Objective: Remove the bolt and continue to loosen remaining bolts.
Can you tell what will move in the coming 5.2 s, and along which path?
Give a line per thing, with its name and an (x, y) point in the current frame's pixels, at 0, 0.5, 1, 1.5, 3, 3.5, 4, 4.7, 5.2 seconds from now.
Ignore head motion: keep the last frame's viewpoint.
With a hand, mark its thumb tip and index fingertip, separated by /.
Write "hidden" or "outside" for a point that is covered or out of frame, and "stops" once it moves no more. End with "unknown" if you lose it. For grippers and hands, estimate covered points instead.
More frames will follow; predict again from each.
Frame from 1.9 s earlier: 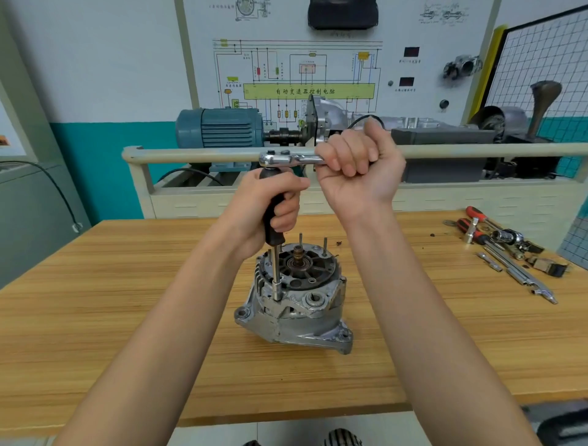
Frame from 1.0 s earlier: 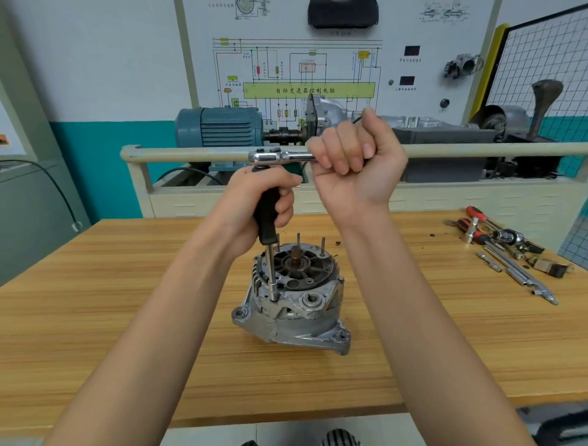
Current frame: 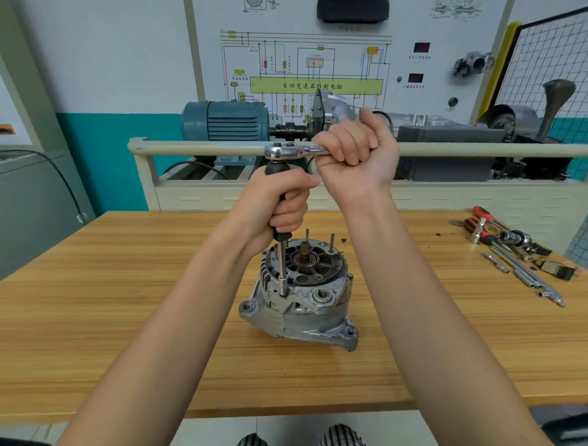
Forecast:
red-handled ratchet wrench: (313, 150) (306, 155) (317, 152) (306, 153) (308, 154) (318, 151) (302, 155) (305, 156) (310, 153)
left hand: (320, 183)/(288, 195) (310, 182)/(286, 186) (317, 181)/(286, 194) (309, 183)/(281, 191) (307, 176)/(287, 184) (323, 181)/(296, 197) (306, 180)/(289, 189) (304, 177)/(276, 187) (312, 184)/(283, 195)
right hand: (360, 111)/(379, 152) (357, 116)/(363, 168) (372, 116)/(386, 157) (357, 107)/(366, 169) (355, 117)/(363, 156) (367, 117)/(381, 155) (345, 127)/(355, 178) (361, 110)/(370, 172) (373, 110)/(385, 160)

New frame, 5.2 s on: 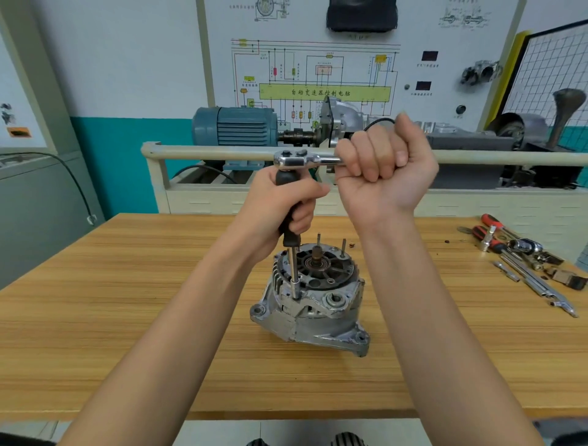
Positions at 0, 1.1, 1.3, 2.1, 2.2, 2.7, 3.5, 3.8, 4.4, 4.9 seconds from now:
red-handled ratchet wrench: (328, 160) (327, 157) (331, 158) (328, 155) (330, 156) (320, 161) (321, 158) (334, 157) (327, 153) (300, 160)
right hand: (390, 119)/(403, 167) (379, 119)/(394, 160) (385, 122)/(400, 161) (374, 118)/(392, 155) (377, 120)/(395, 157) (371, 120)/(380, 186) (375, 110)/(384, 171) (383, 120)/(398, 158) (383, 108)/(399, 151) (342, 124)/(351, 185)

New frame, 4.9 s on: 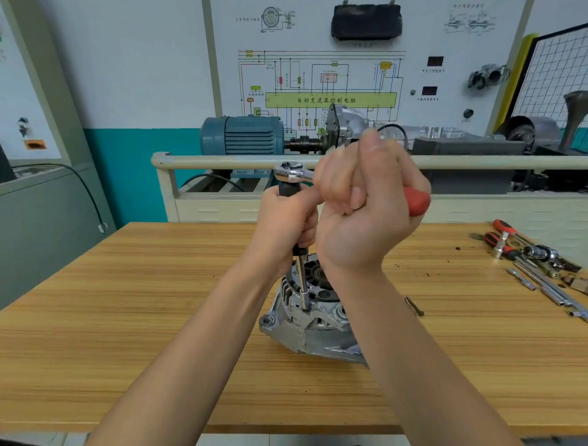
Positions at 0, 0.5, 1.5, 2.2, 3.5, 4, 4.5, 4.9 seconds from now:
red-handled ratchet wrench: (311, 176) (337, 167) (343, 171) (330, 165) (340, 164) (340, 168) stops
left hand: (329, 197)/(304, 206) (347, 205)/(312, 217) (332, 202)/(310, 216) (334, 204)/(302, 218) (337, 211)/(310, 217) (326, 212)/(307, 214) (347, 210)/(318, 222) (330, 210)/(309, 215)
right hand: (352, 139)/(362, 201) (377, 133)/(393, 168) (403, 135)/(417, 177) (381, 124)/(398, 163) (390, 123)/(409, 161) (400, 122)/(409, 179) (388, 129)/(405, 166) (402, 125)/(411, 181)

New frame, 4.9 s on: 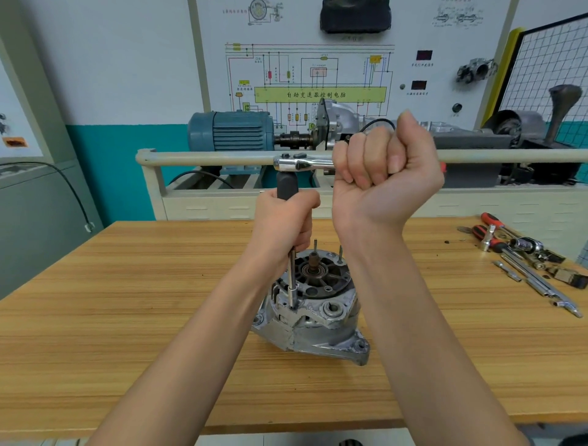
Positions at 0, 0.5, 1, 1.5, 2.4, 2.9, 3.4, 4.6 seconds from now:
right hand: (385, 118)/(394, 175) (374, 126)/(390, 161) (377, 112)/(394, 156) (376, 110)/(387, 173) (382, 113)/(390, 172) (375, 111)/(391, 161) (387, 126)/(401, 168) (370, 121)/(379, 167)

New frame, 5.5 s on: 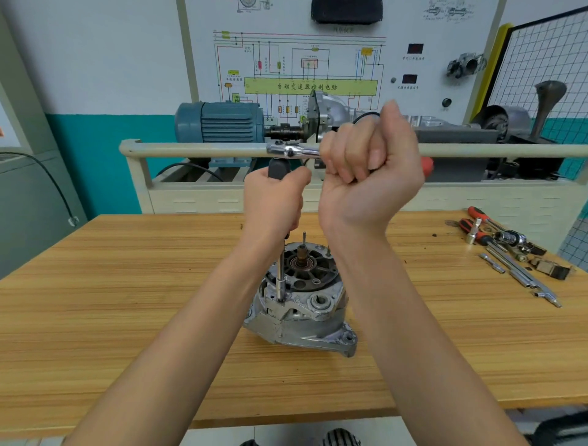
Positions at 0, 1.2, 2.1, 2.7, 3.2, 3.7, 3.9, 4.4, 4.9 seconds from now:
red-handled ratchet wrench: (314, 153) (302, 152) (319, 152) (315, 150) (313, 151) (309, 150) (310, 149) (299, 152) (316, 151)
black-handled socket driver: (283, 236) (281, 235) (281, 234) (275, 233) (277, 233) (272, 232) (276, 234) stops
left hand: (305, 182)/(284, 189) (303, 180)/(282, 189) (311, 186)/(283, 194) (315, 187)/(287, 203) (307, 183)/(276, 194) (308, 186)/(279, 200) (316, 191)/(282, 206) (308, 187)/(286, 194) (325, 191)/(289, 199)
right hand: (367, 106)/(371, 167) (351, 109)/(355, 168) (375, 117)/(391, 158) (374, 98)/(388, 153) (369, 110)/(386, 153) (365, 95)/(380, 151) (353, 111)/(369, 148) (349, 113)/(358, 158) (357, 117)/(373, 155)

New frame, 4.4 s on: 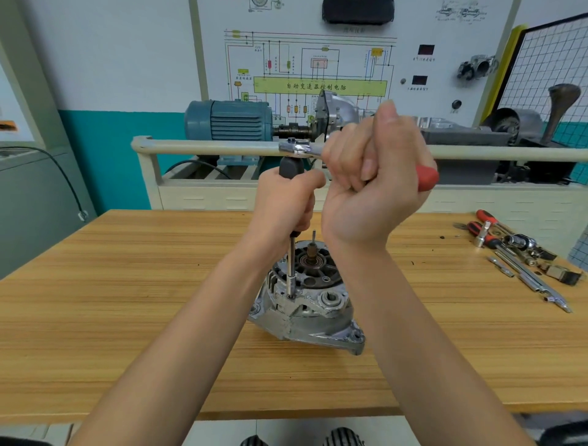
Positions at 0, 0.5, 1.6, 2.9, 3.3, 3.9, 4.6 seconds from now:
red-handled ratchet wrench: (318, 149) (330, 149) (327, 149) (326, 156) (332, 149) (330, 149) (323, 151)
left hand: (320, 185)/(300, 192) (338, 189)/(304, 196) (324, 188)/(295, 194) (323, 186)/(299, 195) (336, 192)/(303, 204) (324, 189)/(296, 196) (318, 188)/(297, 196)
right hand: (369, 112)/(377, 156) (372, 117)/(387, 154) (380, 113)/(397, 152) (381, 120)/(390, 158) (378, 113)/(398, 153) (387, 100)/(397, 162) (381, 107)/(393, 156)

